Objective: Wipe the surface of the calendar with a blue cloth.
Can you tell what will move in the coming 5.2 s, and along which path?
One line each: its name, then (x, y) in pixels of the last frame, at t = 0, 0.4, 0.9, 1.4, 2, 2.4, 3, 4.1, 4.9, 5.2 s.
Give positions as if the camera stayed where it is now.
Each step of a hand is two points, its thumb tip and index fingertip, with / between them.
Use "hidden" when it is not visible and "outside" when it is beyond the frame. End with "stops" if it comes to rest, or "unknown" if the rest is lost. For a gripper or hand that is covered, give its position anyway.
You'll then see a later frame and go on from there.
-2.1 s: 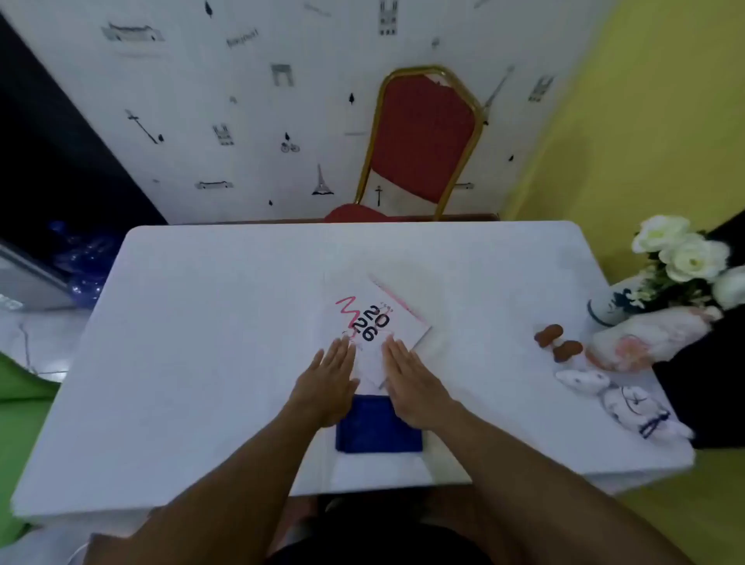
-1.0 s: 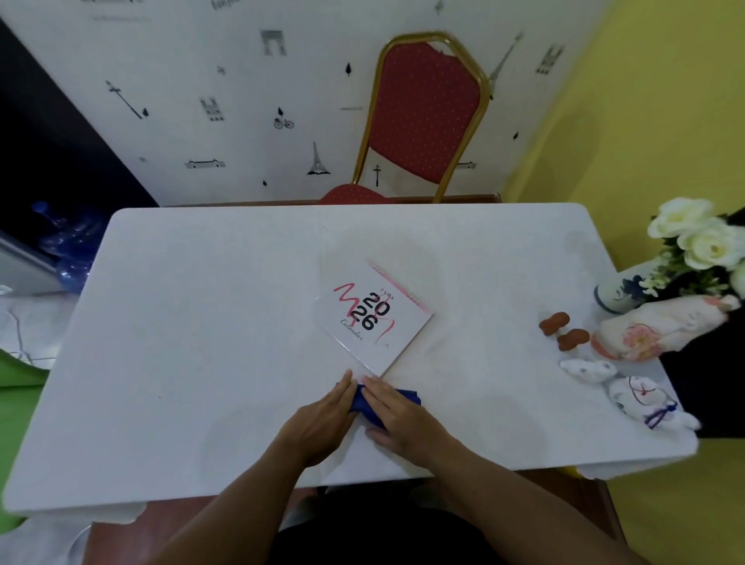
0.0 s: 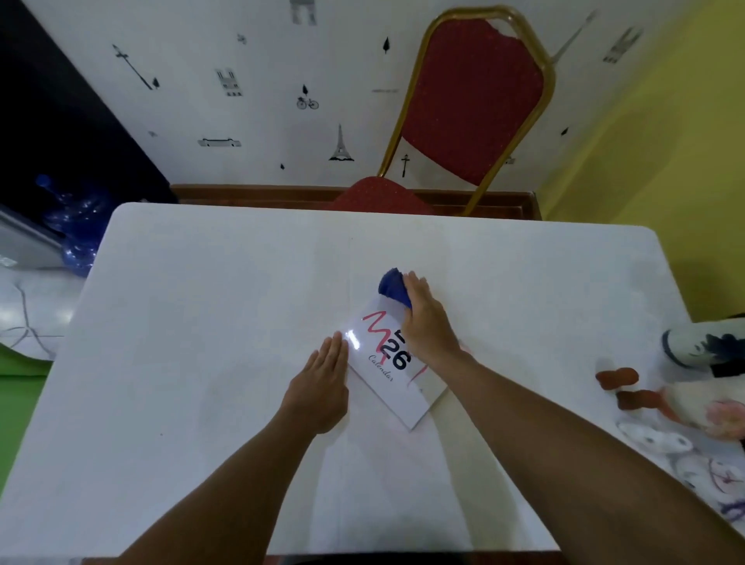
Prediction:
blue cloth: (397, 289) (394, 317) (408, 385) (405, 345) (411, 323) (422, 398) (412, 398) (425, 333) (396, 402) (401, 367)
right hand: (405, 308)/(403, 276) (382, 338)/(369, 301) (404, 405)/(376, 375) (390, 367)/(378, 337) (395, 338)/(389, 309) (414, 414)/(394, 383) (406, 420)/(384, 387) (409, 349)/(404, 317) (397, 376)/(394, 382) (407, 353)/(397, 328)

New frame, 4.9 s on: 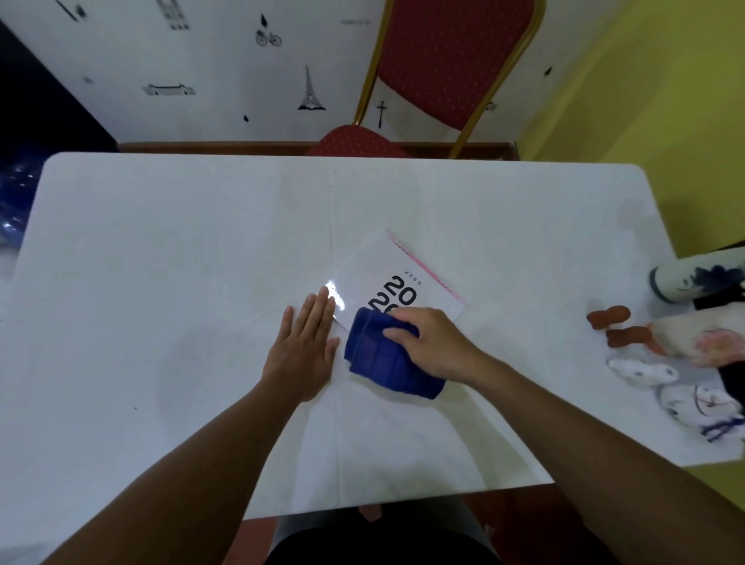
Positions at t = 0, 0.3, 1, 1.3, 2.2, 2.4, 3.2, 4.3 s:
blue cloth: (391, 354) (394, 320) (394, 308) (420, 322) (411, 310) (411, 347) (394, 319) (396, 409)
left hand: (333, 334)/(325, 296) (334, 335)/(325, 296) (334, 336)/(326, 298) (333, 336)/(325, 297) (333, 336)/(325, 299) (334, 335)/(325, 296) (336, 334)/(326, 297) (366, 422)/(381, 380)
right hand: (391, 328)/(387, 335) (400, 304)/(387, 279) (371, 322)/(359, 292) (400, 329)/(384, 300) (389, 323)/(377, 291) (395, 362)/(372, 334) (368, 336)/(360, 300) (408, 409)/(391, 391)

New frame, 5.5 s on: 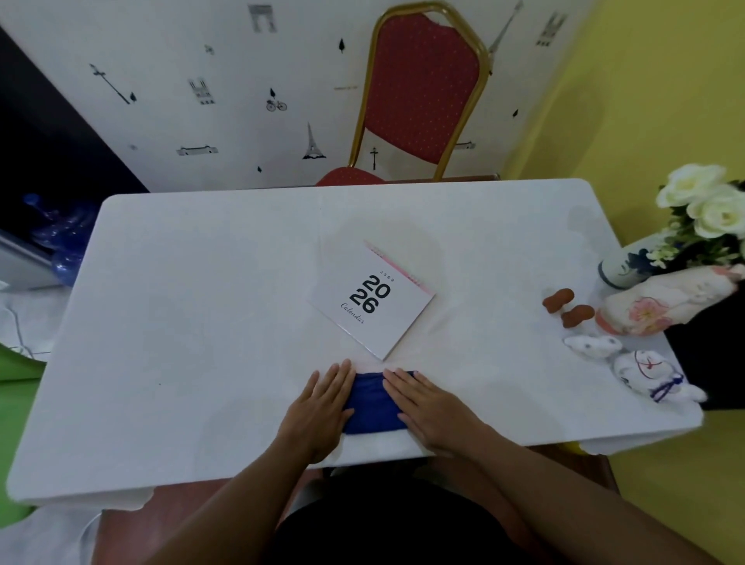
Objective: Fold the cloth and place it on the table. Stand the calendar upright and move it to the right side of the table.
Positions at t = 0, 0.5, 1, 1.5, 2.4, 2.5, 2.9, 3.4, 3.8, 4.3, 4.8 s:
white 2026 desk calendar: (374, 299) (376, 302) (377, 304) (369, 281) (368, 277) (369, 279) (371, 283) (373, 282) (370, 277) (367, 271) (367, 268)
left hand: (349, 403)/(350, 366) (330, 313)/(330, 291) (331, 287)/(329, 267) (332, 276)/(319, 257) (318, 309)/(317, 274) (309, 315)/(316, 274) (304, 318)/(317, 280) (303, 324)/(316, 282) (299, 318)/(307, 273) (321, 290)/(319, 239) (329, 287)/(329, 243)
right hand: (401, 412)/(388, 381) (410, 334)/(415, 324) (403, 324)/(416, 313) (413, 289)/(420, 263) (414, 304)/(408, 264) (418, 304)/(404, 268) (432, 311)/(405, 289) (439, 309)/(407, 297) (432, 301)/(423, 271) (413, 291)/(421, 243) (416, 293)/(422, 243)

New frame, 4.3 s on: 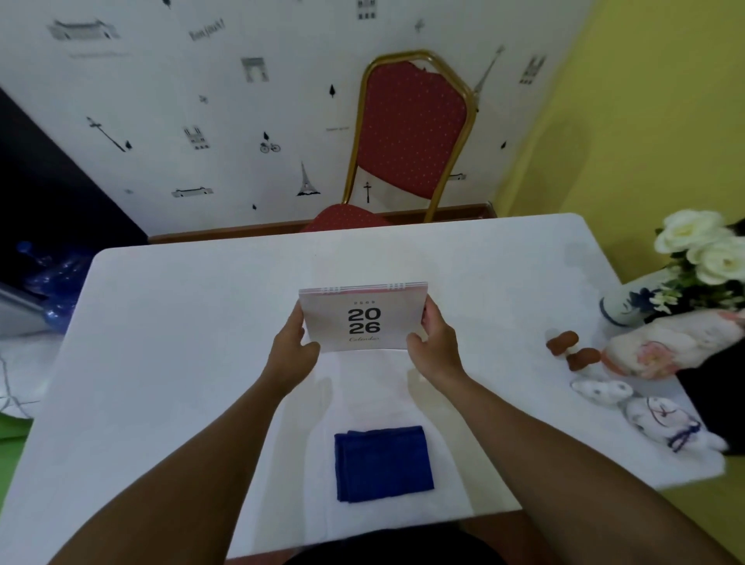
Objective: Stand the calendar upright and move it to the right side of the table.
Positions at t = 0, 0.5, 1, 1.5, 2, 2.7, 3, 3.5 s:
white 2026 desk calendar: (364, 318) (367, 315) (466, 279) (551, 271) (553, 275) (563, 278) (573, 280) (582, 284)
left hand: (317, 346)/(314, 293) (326, 344)/(324, 297) (417, 298)/(422, 252) (503, 274)/(508, 237) (508, 277)/(509, 241) (513, 276)/(519, 243) (523, 277)/(530, 244) (537, 280)/(542, 246)
right hand: (414, 342)/(419, 292) (416, 345)/(420, 292) (504, 318)/(515, 273) (579, 310)/(604, 274) (578, 322)/(607, 295) (583, 332)/(612, 307) (589, 336)/(620, 312) (596, 342)/(632, 317)

